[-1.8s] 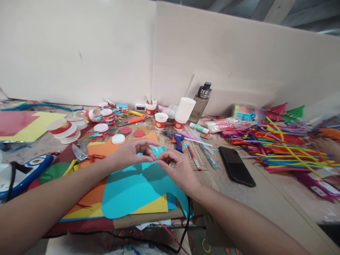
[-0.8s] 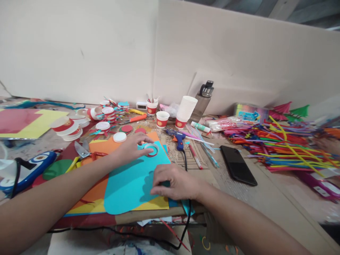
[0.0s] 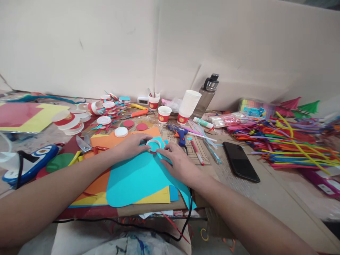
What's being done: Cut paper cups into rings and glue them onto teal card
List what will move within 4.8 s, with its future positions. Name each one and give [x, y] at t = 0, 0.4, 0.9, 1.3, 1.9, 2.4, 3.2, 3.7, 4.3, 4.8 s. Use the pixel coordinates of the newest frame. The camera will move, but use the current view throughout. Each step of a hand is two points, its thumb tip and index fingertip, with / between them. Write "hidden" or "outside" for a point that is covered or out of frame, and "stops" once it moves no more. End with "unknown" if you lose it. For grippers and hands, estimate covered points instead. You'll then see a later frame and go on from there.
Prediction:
red and white paper cup ring: [154, 146] [153, 146] [155, 147] [158, 143] [157, 145] [155, 150] [156, 157] [154, 158] [157, 152] [154, 146]
left hand: [151, 146]/[155, 141] [151, 147]/[154, 142] [151, 150]/[150, 151] [154, 143]/[150, 146] [156, 145]/[151, 149] [157, 148]/[153, 154] [158, 158]/[156, 159] [159, 156]/[157, 160] [160, 153]/[158, 155] [155, 152]/[155, 152]
right hand: [162, 159]/[155, 151] [162, 160]/[155, 152] [160, 156]/[156, 150] [162, 149]/[160, 139] [163, 146]/[160, 143] [161, 149]/[160, 145] [162, 150]/[160, 151] [161, 153]/[159, 153] [162, 151]/[159, 149] [167, 148]/[165, 149]

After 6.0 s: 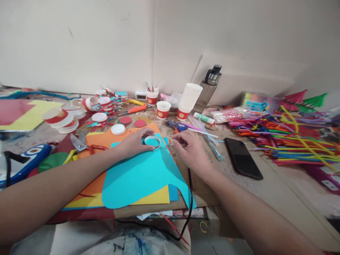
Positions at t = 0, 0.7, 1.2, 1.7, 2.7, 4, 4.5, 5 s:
blue hot glue gun: [180, 127] [180, 127] [181, 128] [180, 126] [197, 118] [192, 122] stops
right hand: [174, 140]/[171, 141] [183, 134]/[183, 136] [178, 133]/[185, 138] [181, 134]/[183, 135] [194, 134]/[192, 129] [187, 132]/[187, 129] stops

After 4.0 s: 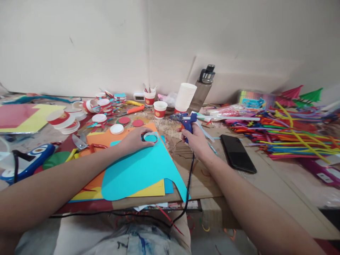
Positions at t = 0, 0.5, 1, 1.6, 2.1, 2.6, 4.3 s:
red and white paper cup ring: [150, 138] [151, 138] [149, 137] [148, 136] [149, 136] [149, 135] [146, 131]
teal card sheet: [139, 169] [139, 169] [139, 169] [139, 169] [139, 169] [139, 169] [138, 158]
left hand: [155, 143]/[154, 135] [155, 141]/[153, 133] [152, 146]/[151, 130] [151, 142]/[151, 131] [148, 148]/[147, 130] [148, 141]/[143, 134] [150, 136]/[149, 128]

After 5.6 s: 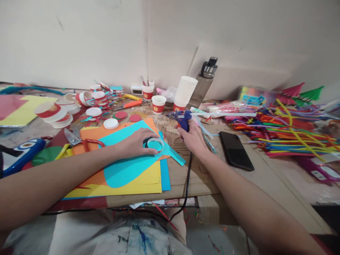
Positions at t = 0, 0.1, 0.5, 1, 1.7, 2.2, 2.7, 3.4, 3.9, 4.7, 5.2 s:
blue hot glue gun: [182, 118] [182, 118] [183, 117] [184, 117] [183, 117] [183, 117] [184, 116] [191, 118] [180, 132] [175, 135] [175, 136]
right hand: [178, 127]/[179, 121] [179, 127]/[178, 122] [179, 126]/[178, 121] [180, 126]/[179, 120] [179, 126]/[178, 121] [179, 126]/[178, 121] [181, 126]/[180, 123] [191, 129]/[189, 125] [183, 141]/[177, 135] [175, 144]/[170, 134] [178, 144]/[173, 139]

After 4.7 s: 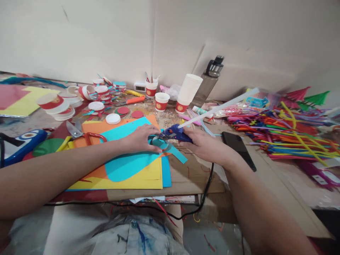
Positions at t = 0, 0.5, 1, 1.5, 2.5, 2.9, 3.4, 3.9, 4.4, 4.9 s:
blue hot glue gun: [178, 132] [178, 133] [175, 134] [178, 134] [177, 135] [173, 135] [171, 136] [174, 134] [171, 135] [176, 136]
right hand: [178, 142]/[173, 132] [181, 142]/[176, 136] [177, 143]/[173, 138] [180, 141]/[176, 137] [182, 142]/[179, 140] [177, 144]/[172, 138] [175, 145]/[171, 140] [177, 143]/[172, 137] [176, 144]/[171, 140] [181, 144]/[178, 141]

